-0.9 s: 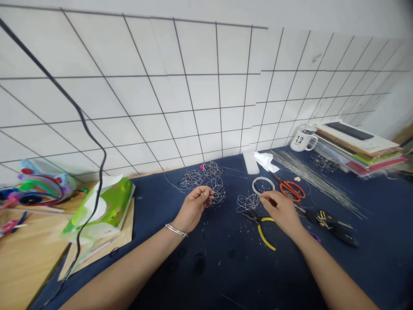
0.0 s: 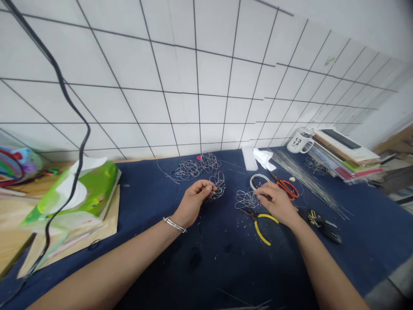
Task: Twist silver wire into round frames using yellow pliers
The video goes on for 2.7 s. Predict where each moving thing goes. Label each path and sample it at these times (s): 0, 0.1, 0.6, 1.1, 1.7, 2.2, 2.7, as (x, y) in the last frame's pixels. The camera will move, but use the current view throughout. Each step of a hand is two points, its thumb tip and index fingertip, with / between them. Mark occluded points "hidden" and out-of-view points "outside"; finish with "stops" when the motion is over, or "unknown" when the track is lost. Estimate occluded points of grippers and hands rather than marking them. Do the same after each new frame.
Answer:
bunch of silver wire loop frames: (217, 185) (218, 186) (216, 187) (214, 185) (223, 189) (221, 194) (217, 199)
bunch of silver wire loop frames: (246, 201) (246, 200) (246, 204) (229, 205) (224, 209) (225, 207) (222, 210)
left hand: (211, 187)/(213, 187) (211, 188)/(213, 187) (211, 187)/(212, 186) (209, 185)/(211, 184) (218, 192)/(220, 192) (217, 194)/(219, 191) (219, 201)/(223, 199)
right hand: (262, 197)/(256, 195) (262, 198)/(259, 198) (256, 200)/(254, 202) (233, 196)/(228, 197) (232, 203)/(223, 199) (231, 196)/(227, 199) (229, 199)/(228, 201)

